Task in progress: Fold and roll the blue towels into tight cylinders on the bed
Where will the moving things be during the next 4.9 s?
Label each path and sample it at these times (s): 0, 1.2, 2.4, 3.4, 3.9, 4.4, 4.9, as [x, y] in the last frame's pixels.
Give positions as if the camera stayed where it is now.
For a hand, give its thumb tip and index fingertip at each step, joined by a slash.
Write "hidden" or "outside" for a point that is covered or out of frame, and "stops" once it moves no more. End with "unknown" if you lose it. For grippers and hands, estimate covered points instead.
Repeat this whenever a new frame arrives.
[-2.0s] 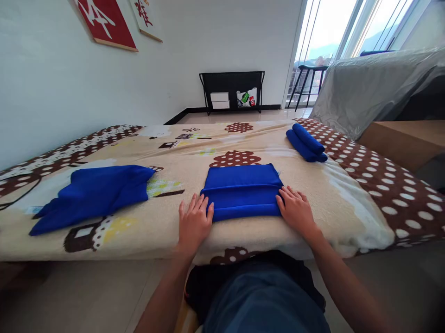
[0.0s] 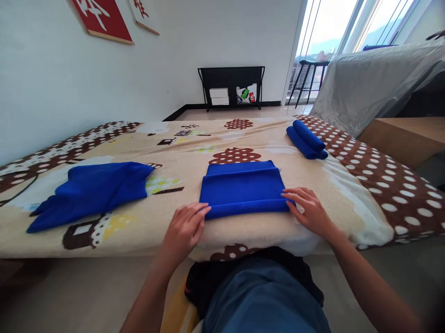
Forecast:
left hand: [203, 215]/[212, 205] [233, 212]/[245, 203] [224, 200]/[224, 192] [200, 217]/[209, 205] [202, 205]/[208, 198] [232, 211]/[242, 198] [229, 209]/[229, 197]
right hand: [288, 203]/[281, 196] [260, 212]/[249, 202] [268, 194]/[265, 188] [286, 208]/[279, 201] [283, 197]/[276, 191] [261, 210]/[250, 197] [260, 204]/[256, 195]

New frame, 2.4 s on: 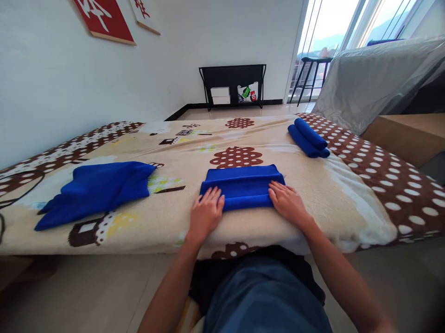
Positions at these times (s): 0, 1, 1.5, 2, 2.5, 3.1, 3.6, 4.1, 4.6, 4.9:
left hand: [225, 199]/[225, 191] [201, 216]/[210, 204] [203, 204]/[209, 197] [233, 210]/[243, 197] [230, 208]/[230, 196] [228, 201]/[230, 192] [220, 198]/[222, 194] [220, 197]/[222, 194] [212, 180]/[212, 178] [209, 173]/[209, 173]
right hand: [268, 192]/[265, 187] [286, 207]/[280, 200] [284, 196]/[276, 190] [262, 208]/[250, 196] [261, 203]/[256, 194] [260, 199]/[254, 190] [269, 191]/[267, 187] [272, 186]/[271, 184] [273, 171]/[274, 171] [275, 166]/[274, 165]

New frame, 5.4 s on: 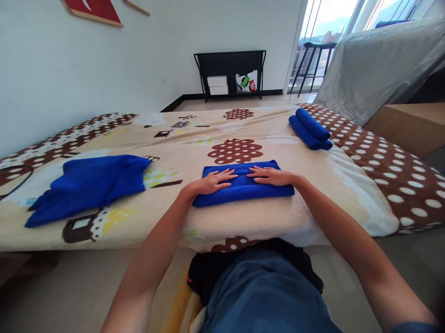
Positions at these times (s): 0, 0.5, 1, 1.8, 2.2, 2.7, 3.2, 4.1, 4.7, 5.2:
blue towel: [242, 183] [242, 182] [242, 182] [241, 175] [241, 177] [241, 181] [242, 193] [243, 196] [245, 186] [243, 184]
left hand: [230, 184]/[237, 177] [192, 176]/[195, 171] [199, 205]/[207, 194] [235, 191]/[244, 177] [216, 197]/[223, 181] [214, 190]/[220, 185] [234, 206]/[244, 190] [198, 212]/[206, 197] [206, 191]/[211, 186] [232, 196]/[235, 180]
right hand: [256, 179]/[247, 174] [289, 174]/[282, 165] [284, 193]/[275, 187] [256, 191]/[242, 175] [274, 192]/[261, 177] [270, 184]/[264, 180] [261, 201]/[249, 189] [288, 196]/[284, 181] [282, 182]/[277, 179] [265, 189]/[257, 175]

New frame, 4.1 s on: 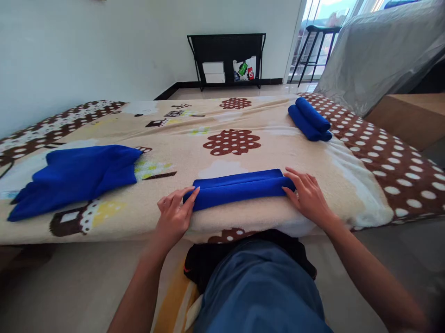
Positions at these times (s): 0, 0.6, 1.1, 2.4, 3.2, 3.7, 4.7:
blue towel: [239, 189] [242, 178] [239, 176] [252, 138] [281, 129] [298, 73] [284, 116]
left hand: [192, 205]/[200, 189] [201, 184]/[206, 179] [228, 189]/[231, 172] [257, 198]/[252, 187] [269, 179]/[266, 166] [263, 188]/[259, 152] [121, 166]/[113, 160]
right hand: [286, 189]/[281, 173] [280, 174]/[275, 172] [262, 182]/[254, 167] [232, 83]/[238, 57] [262, 80]/[266, 63] [289, 18]/[300, 15] [296, 141]/[294, 130]

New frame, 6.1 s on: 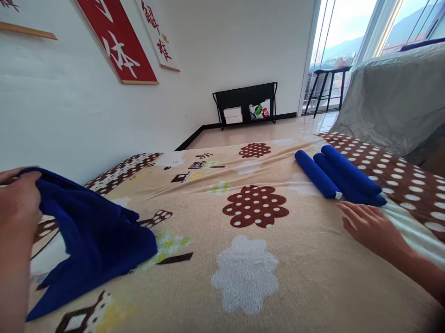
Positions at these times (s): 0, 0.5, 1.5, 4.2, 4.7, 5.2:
blue towel: [116, 232] [137, 216] [273, 270] [263, 270] [269, 295] [267, 260]
right hand: [345, 217]/[339, 207] [311, 231]/[303, 226] [284, 256]/[280, 237] outside outside outside

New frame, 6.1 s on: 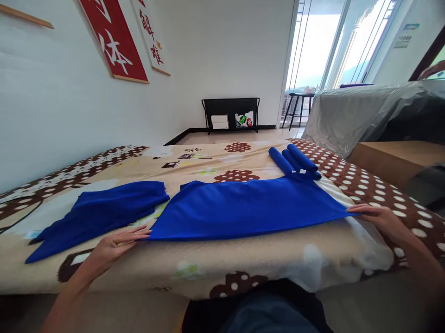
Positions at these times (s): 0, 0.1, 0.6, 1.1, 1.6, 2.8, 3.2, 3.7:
blue towel: [249, 208] [249, 211] [252, 223] [248, 222] [246, 226] [251, 221] stops
left hand: [142, 243]/[150, 237] [138, 248]/[148, 241] [135, 258]/[140, 254] [186, 190]/[181, 190] [181, 185]/[179, 186] [195, 193]/[192, 188] [195, 192]/[196, 186] [249, 196]/[250, 187]
right hand: [355, 216]/[349, 212] [361, 225]/[354, 223] [379, 240]/[365, 231] [312, 180]/[316, 182] [316, 179]/[318, 180] [301, 189]/[299, 183] [307, 186]/[307, 183] [250, 197]/[246, 189]

